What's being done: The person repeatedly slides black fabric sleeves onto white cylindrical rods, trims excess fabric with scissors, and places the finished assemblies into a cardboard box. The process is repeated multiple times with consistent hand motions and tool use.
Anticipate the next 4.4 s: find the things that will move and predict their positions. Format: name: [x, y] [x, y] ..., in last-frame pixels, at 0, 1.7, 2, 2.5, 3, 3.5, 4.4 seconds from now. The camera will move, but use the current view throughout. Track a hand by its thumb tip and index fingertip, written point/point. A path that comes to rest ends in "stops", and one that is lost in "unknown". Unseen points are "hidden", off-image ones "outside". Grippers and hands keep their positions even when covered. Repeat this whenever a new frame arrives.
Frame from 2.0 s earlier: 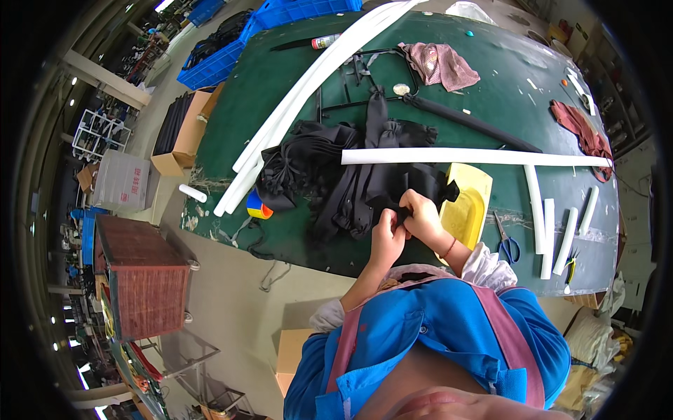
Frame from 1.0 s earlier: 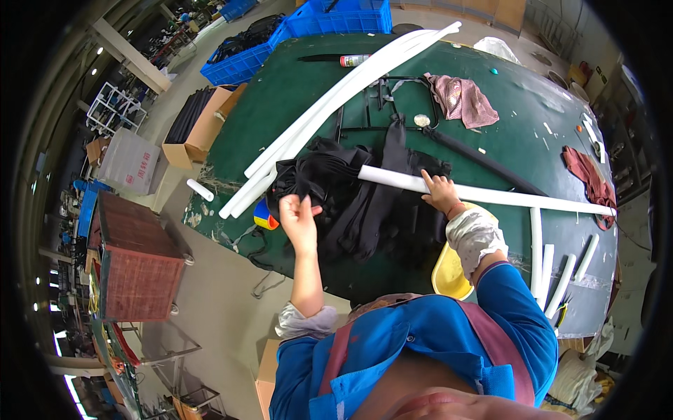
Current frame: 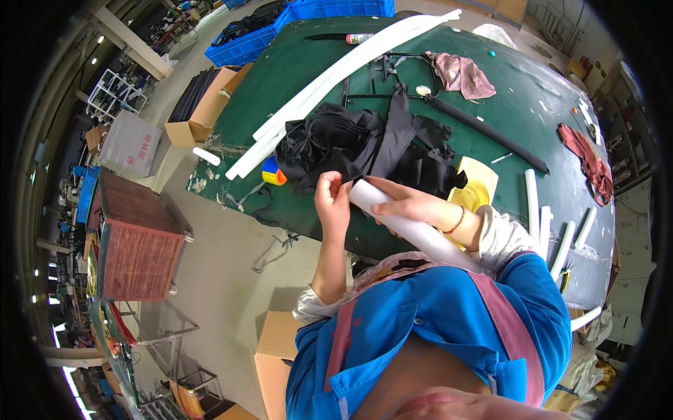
black fabric sleeve: [342, 171] [368, 174] [370, 171] [324, 162] [331, 131] [347, 119] [343, 114]
white foam tube: [442, 247] [442, 250] [444, 247] [428, 234] [432, 233] [435, 231] [411, 203]
left hand: [349, 179]/[342, 177] [394, 192]/[393, 186] [342, 189]/[386, 190] [359, 158]/[350, 153] [379, 152]/[373, 144] [400, 161]/[395, 157] [392, 166]/[385, 159]
right hand: [375, 210]/[367, 184] [396, 201]/[392, 173] [396, 193]/[393, 186] [396, 224]/[399, 215] [377, 194]/[387, 186] [394, 202]/[402, 185] [392, 213]/[403, 203]

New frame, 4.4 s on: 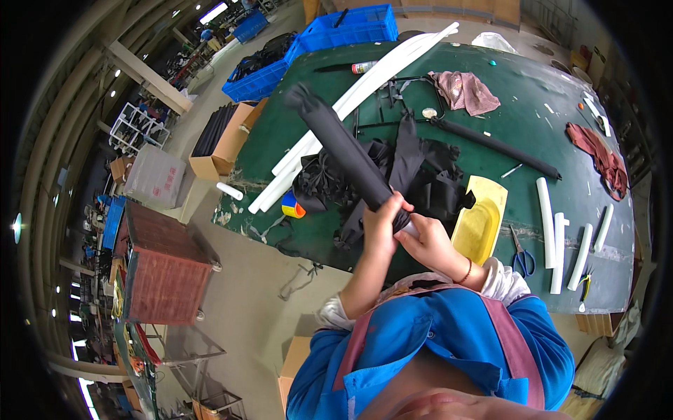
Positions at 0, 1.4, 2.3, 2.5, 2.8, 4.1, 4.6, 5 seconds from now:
black fabric sleeve: [345, 150] [377, 211] [427, 237] [423, 240] [420, 250] [426, 260] [435, 258] [440, 257]
white foam tube: [412, 229] [461, 283] hidden hidden hidden hidden hidden hidden
left hand: [393, 195]/[387, 189] [315, 178]/[323, 149] [376, 183]/[385, 179] [367, 181]/[378, 178] [379, 209]/[389, 200] [398, 243]/[394, 234] [410, 231]/[399, 231] [410, 239]/[412, 232]
right hand: [398, 239]/[408, 229] [435, 259]/[414, 247] [404, 184]/[395, 182] [404, 182]/[406, 189] [399, 211]/[398, 202] [415, 236]/[414, 231] [413, 234]/[417, 218] [421, 224]/[431, 214]

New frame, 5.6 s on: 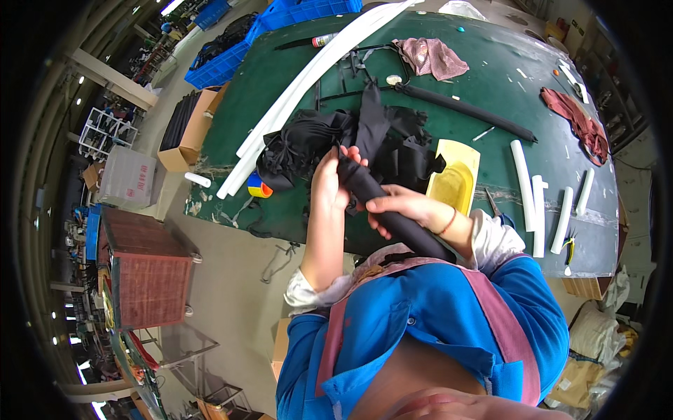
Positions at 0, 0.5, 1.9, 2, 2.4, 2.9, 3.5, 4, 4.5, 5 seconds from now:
black fabric sleeve: [387, 210] [362, 187] [333, 154] [335, 149] [332, 155] [334, 164] [321, 179] [325, 181] [316, 136] [296, 168]
white foam tube: hidden hidden [424, 235] [423, 235] [418, 240] [417, 240] [412, 238] [430, 246] [417, 228] [400, 238]
left hand: [332, 146]/[343, 149] [286, 139]/[302, 133] [326, 167]/[351, 151] [374, 184]/[373, 165] [348, 162]/[356, 155] [330, 155]/[339, 152] [261, 127]/[262, 134] [247, 127]/[253, 140] [272, 149]/[300, 138] [267, 136]/[277, 137]
right hand: [368, 204]/[365, 207] [397, 231]/[389, 222] [385, 223]/[379, 206] [380, 217]/[376, 204] [376, 218]/[376, 212] [378, 223]/[378, 216] [342, 212]/[346, 218] [355, 218]/[355, 226] [366, 209]/[369, 202] [351, 223]/[353, 214]

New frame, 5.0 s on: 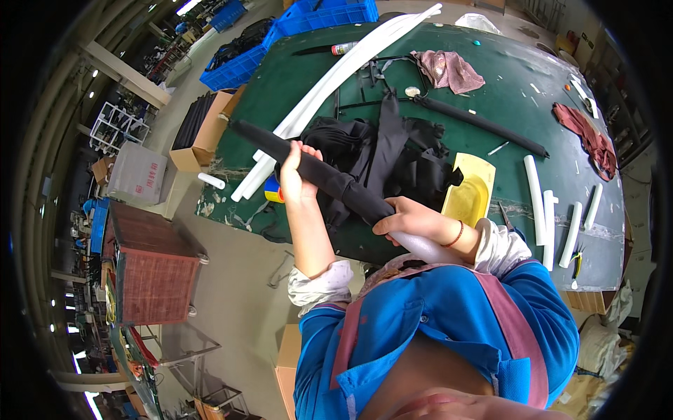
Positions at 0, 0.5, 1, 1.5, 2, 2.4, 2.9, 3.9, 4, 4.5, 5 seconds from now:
black fabric sleeve: [321, 174] [330, 159] [319, 170] [336, 183] [340, 180] [336, 187] [324, 184] [319, 200] [319, 212] [332, 228] [352, 259]
white foam tube: [421, 248] [422, 247] [423, 253] [435, 250] [441, 249] [458, 245] [446, 253] [459, 262] [445, 235] [445, 214] [425, 127]
left hand: [291, 140]/[301, 142] [345, 152]/[339, 150] [301, 134]/[305, 131] [294, 136]/[298, 149] [293, 132]/[297, 144] [262, 141]/[271, 154] [275, 151]/[282, 145] [298, 177]/[291, 169] [270, 185]/[276, 181] [391, 234]/[389, 205] [357, 212]/[360, 209]
right hand: [375, 231]/[376, 222] [377, 219]/[383, 231] [383, 232]/[379, 238] [393, 237]/[403, 246] [395, 239]/[397, 246] [423, 232]/[416, 250] [435, 247]/[426, 247] [437, 257]/[432, 240] [440, 252]/[439, 240] [425, 230]/[424, 205] [508, 235]/[511, 228]

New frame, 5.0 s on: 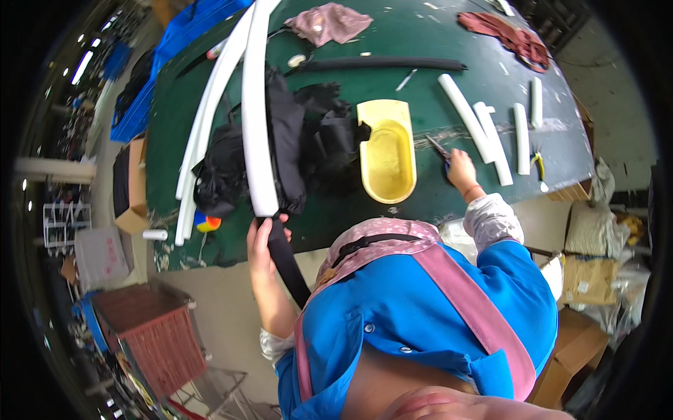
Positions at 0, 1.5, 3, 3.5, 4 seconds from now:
black fabric sleeve: [286, 265] [291, 264] [311, 284] [296, 272] [289, 228]
white foam tube: [256, 126] [282, 120] [303, 121] [434, 80] [470, 109]
blue-handled scissors: [446, 156] [340, 205] [446, 155] stops
left hand: [269, 218]/[273, 212] [288, 213]/[295, 210] [309, 211]/[327, 191] [292, 241]/[285, 208] [299, 213]/[250, 164]
right hand: [452, 164]/[452, 156] [327, 231]/[323, 200] [338, 160]/[325, 153] [446, 156]/[460, 133] [290, 246]/[276, 233]

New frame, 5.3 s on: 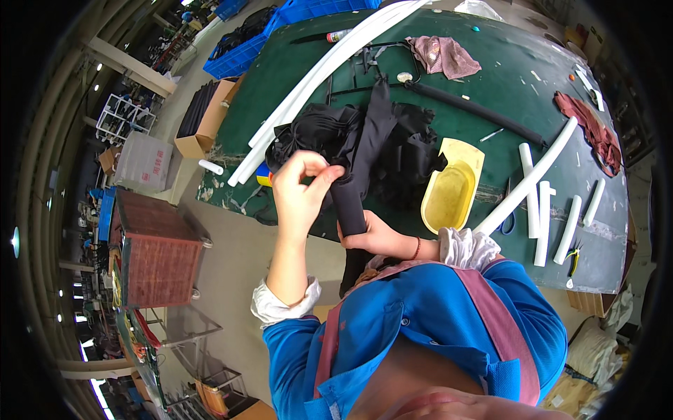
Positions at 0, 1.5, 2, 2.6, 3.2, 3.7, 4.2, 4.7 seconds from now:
black fabric sleeve: [350, 215] [353, 237] [358, 233] [294, 374] hidden hidden hidden hidden
black fabric sleeve: [374, 131] [374, 131] [374, 131] [374, 131] [374, 141] [377, 138] [372, 155] [372, 166]
left hand: [340, 170]/[325, 167] [362, 206]/[333, 208] [383, 264]/[336, 218] [308, 374]/[287, 380] [352, 202]/[349, 199] [351, 193]/[348, 190] [371, 197]/[374, 197] [365, 222]/[371, 208]
right hand: [343, 244]/[342, 238] [347, 253]/[341, 238] [361, 204]/[355, 194] [374, 232]/[371, 225] [408, 219]/[407, 218] [405, 212]/[405, 210] [376, 206]/[378, 198] [372, 218]/[378, 210]

